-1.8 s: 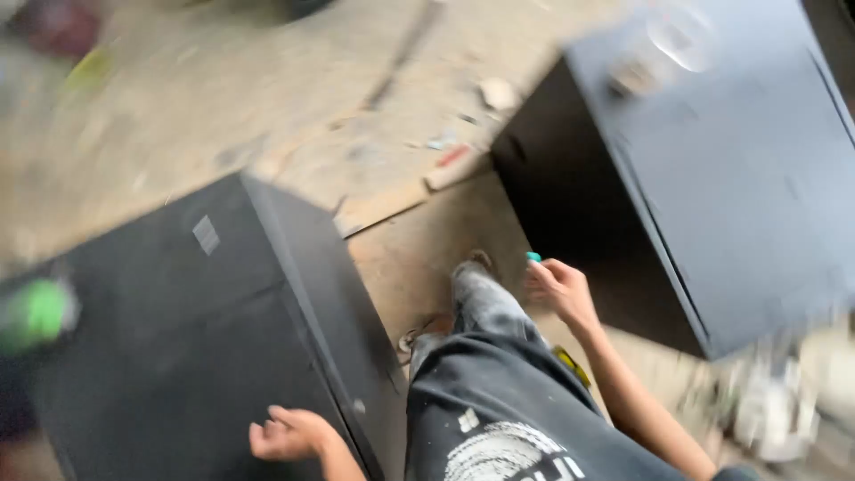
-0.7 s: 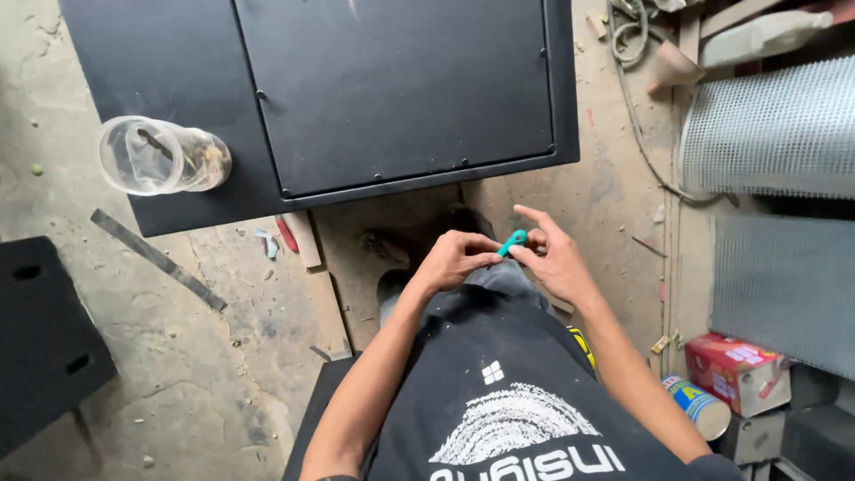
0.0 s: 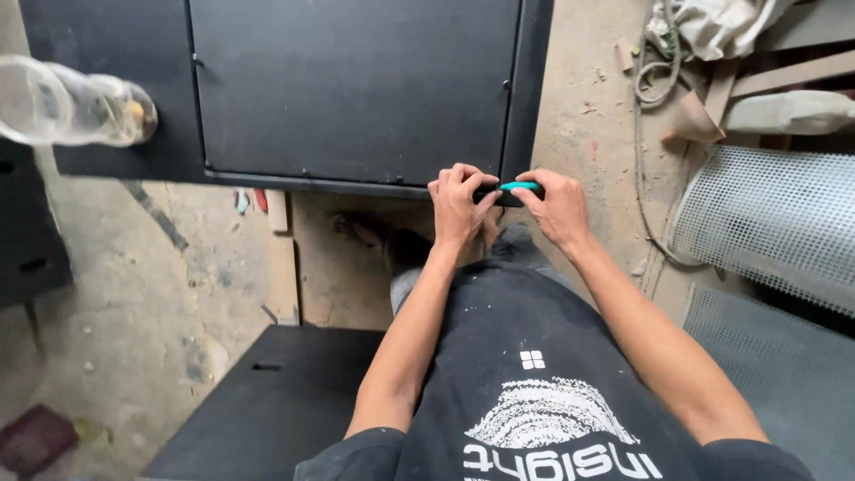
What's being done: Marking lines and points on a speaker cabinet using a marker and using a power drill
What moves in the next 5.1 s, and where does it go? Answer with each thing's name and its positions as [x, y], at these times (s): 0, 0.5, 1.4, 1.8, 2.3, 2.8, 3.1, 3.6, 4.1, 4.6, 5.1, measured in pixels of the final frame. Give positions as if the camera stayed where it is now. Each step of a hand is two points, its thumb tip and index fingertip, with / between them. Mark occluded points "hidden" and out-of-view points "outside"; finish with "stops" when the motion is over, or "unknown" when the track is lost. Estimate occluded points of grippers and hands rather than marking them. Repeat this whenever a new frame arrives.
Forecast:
teal T-handle hex key: [520, 187] [508, 177] [498, 200] [501, 199] [505, 198] [497, 193] [503, 197] [490, 204] [509, 173] [507, 162] [511, 184]
left hand: [498, 195]/[495, 185] [499, 194]/[493, 187] [494, 193]/[489, 187] [495, 197]/[484, 191] [490, 194]/[492, 181] [492, 199]/[482, 172] [493, 193]/[487, 185] [477, 207]/[443, 188] [526, 379]/[519, 381] [521, 396]/[514, 391] [575, 337]/[570, 335]
right hand: [517, 190]/[517, 180] [506, 180]/[508, 169] [516, 219]/[481, 169] [478, 165]/[489, 157] [529, 235]/[540, 228] [493, 199]/[521, 200] [509, 184]/[508, 170] [497, 201]/[502, 188] [518, 151]/[513, 148] [500, 145]/[504, 138] [555, 199]/[556, 189]

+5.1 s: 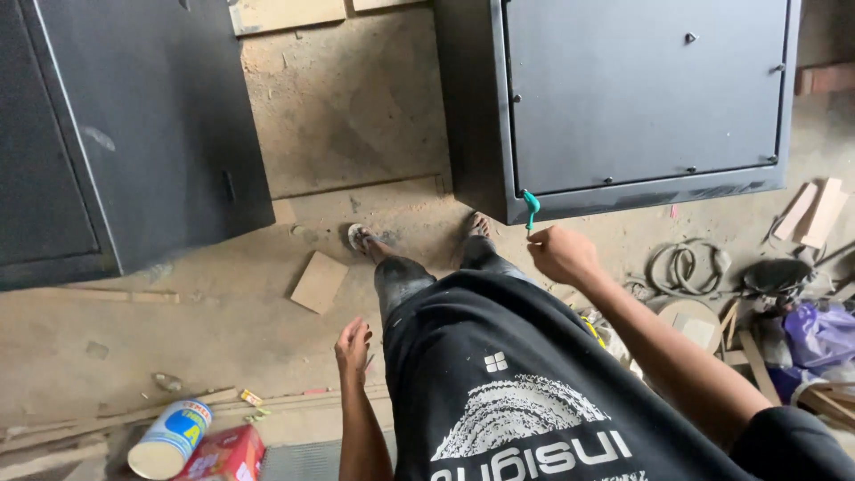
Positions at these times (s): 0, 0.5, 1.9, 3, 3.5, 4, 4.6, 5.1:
teal T-handle hex key: [532, 206] [536, 208] [536, 198] hidden [545, 192] [530, 198] [518, 205] [509, 210]
left hand: [365, 324]/[360, 321] [419, 365]/[412, 363] [370, 331]/[366, 329] [357, 321]/[351, 319] [371, 315]/[373, 315] [390, 339]/[391, 335] [383, 319]/[382, 315] [397, 326]/[395, 327]
right hand: [530, 246]/[532, 248] [534, 249]/[520, 242] [546, 211]/[543, 183] [503, 213]/[513, 194] [521, 202]/[527, 156] [548, 162]/[543, 162] [524, 193]/[526, 207] [509, 221]/[503, 197]

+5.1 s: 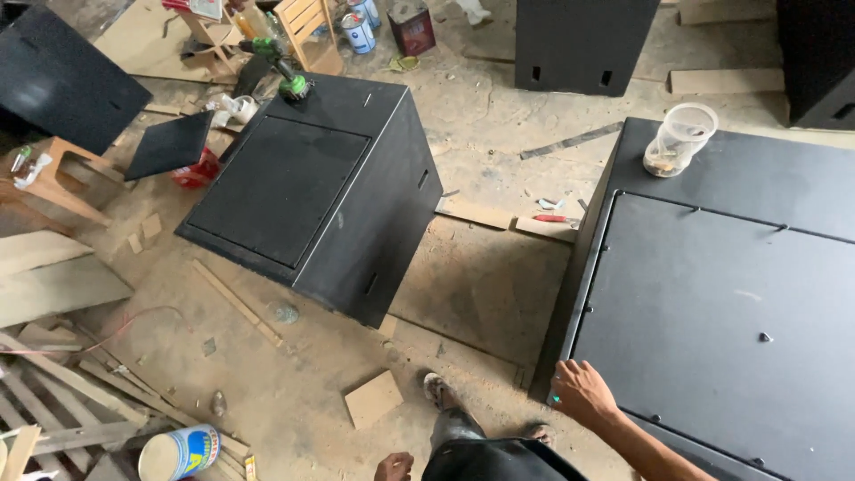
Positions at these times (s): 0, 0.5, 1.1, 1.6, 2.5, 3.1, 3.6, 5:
teal T-handle hex key: [556, 397] [585, 382] [584, 394] [584, 405] [585, 380] [576, 394] [575, 385] [581, 387]
left hand: [413, 451]/[410, 455] outside [411, 450]/[409, 457] [417, 479]/[418, 471] [412, 474]/[414, 477] outside [417, 480]/outside outside
right hand: [553, 406]/[555, 382] [595, 353]/[597, 359] [585, 376]/[583, 372] [584, 425]/[566, 392] [581, 391]/[594, 363] [583, 418]/[561, 358] [586, 355]/[580, 350] [598, 351]/[593, 360]

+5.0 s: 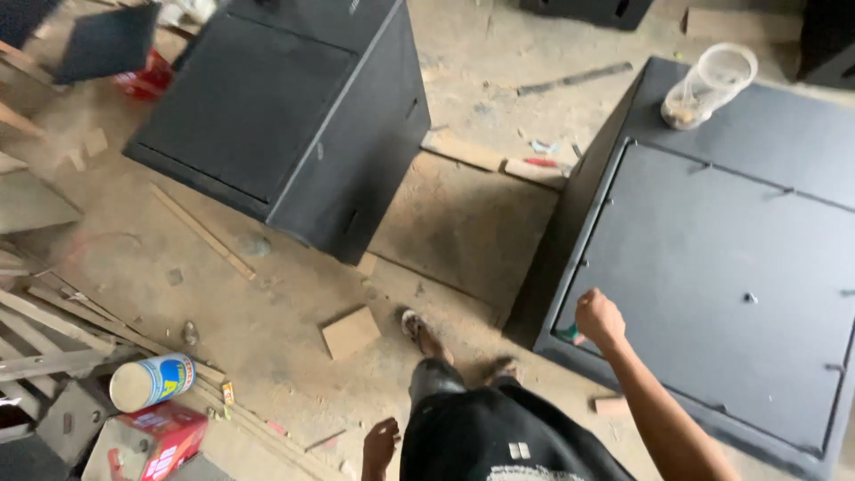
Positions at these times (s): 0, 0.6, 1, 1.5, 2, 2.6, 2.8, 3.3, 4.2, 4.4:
teal T-handle hex key: [569, 334] [554, 338] [541, 323] [567, 338] [552, 332] [552, 333] [552, 331] [553, 328] hidden hidden
left hand: [394, 421]/[397, 417] [401, 412]/[397, 409] [403, 415]/[398, 412] [404, 434]/[401, 432] [403, 417]/[398, 412] [409, 433]/[408, 431] [402, 415]/[398, 412] [406, 433]/[402, 429] [386, 426]/[382, 423] [385, 452]/[383, 448]
right hand: [592, 301]/[584, 309] [537, 363]/[541, 367] [549, 335]/[551, 336] [566, 360]/[579, 364] [552, 352]/[554, 360] [539, 345]/[541, 356] [568, 315]/[571, 325] [537, 336]/[537, 351] [576, 329]/[560, 323] [575, 330]/[563, 331]

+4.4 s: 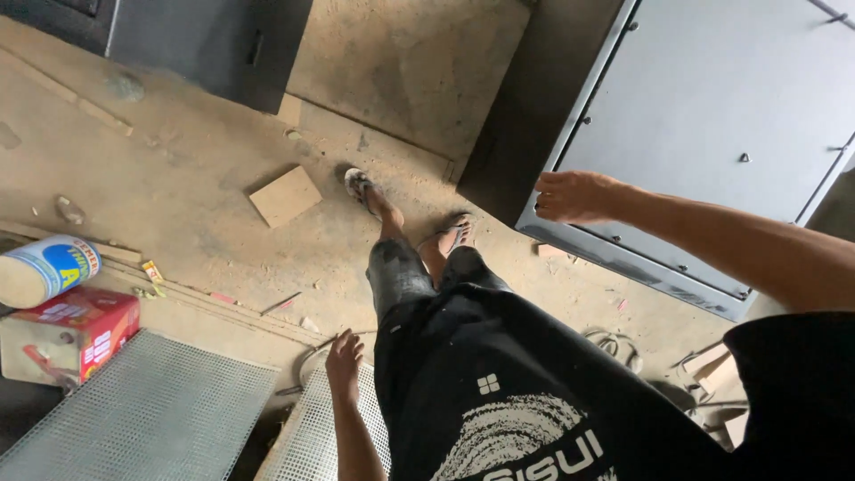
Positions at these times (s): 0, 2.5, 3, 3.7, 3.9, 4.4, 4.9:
teal T-handle hex key: hidden hidden [529, 175] [583, 142] [484, 193] [621, 257] [613, 245]
right hand: [559, 202]/[545, 204] [498, 203]/[510, 213] [529, 160]/[520, 186] [563, 135]/[565, 144] [470, 204]/[466, 192] [614, 257]/[616, 251] [619, 258]/[619, 244]

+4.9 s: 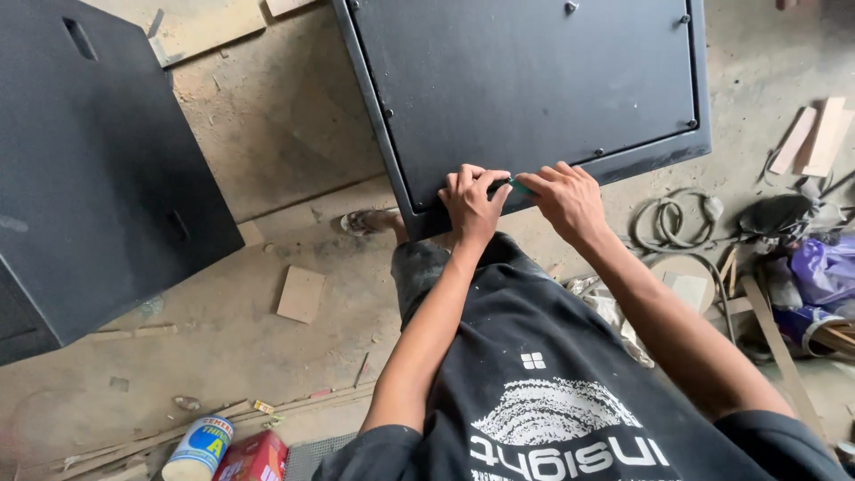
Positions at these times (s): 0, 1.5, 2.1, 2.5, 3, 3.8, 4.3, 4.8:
teal T-handle hex key: [520, 187] [585, 90] [533, 183] [534, 177] [524, 185] [506, 198] [533, 182] [516, 191]
left hand: [509, 188]/[504, 179] [414, 163]/[377, 157] [410, 160]/[375, 157] stops
right hand: [535, 194]/[523, 183] [574, 111]/[599, 72] [525, 191]/[529, 183] [521, 187]/[529, 187] [520, 191]/[534, 189] [501, 203]/[516, 191] [540, 172]/[558, 185] [518, 223]/[525, 214]

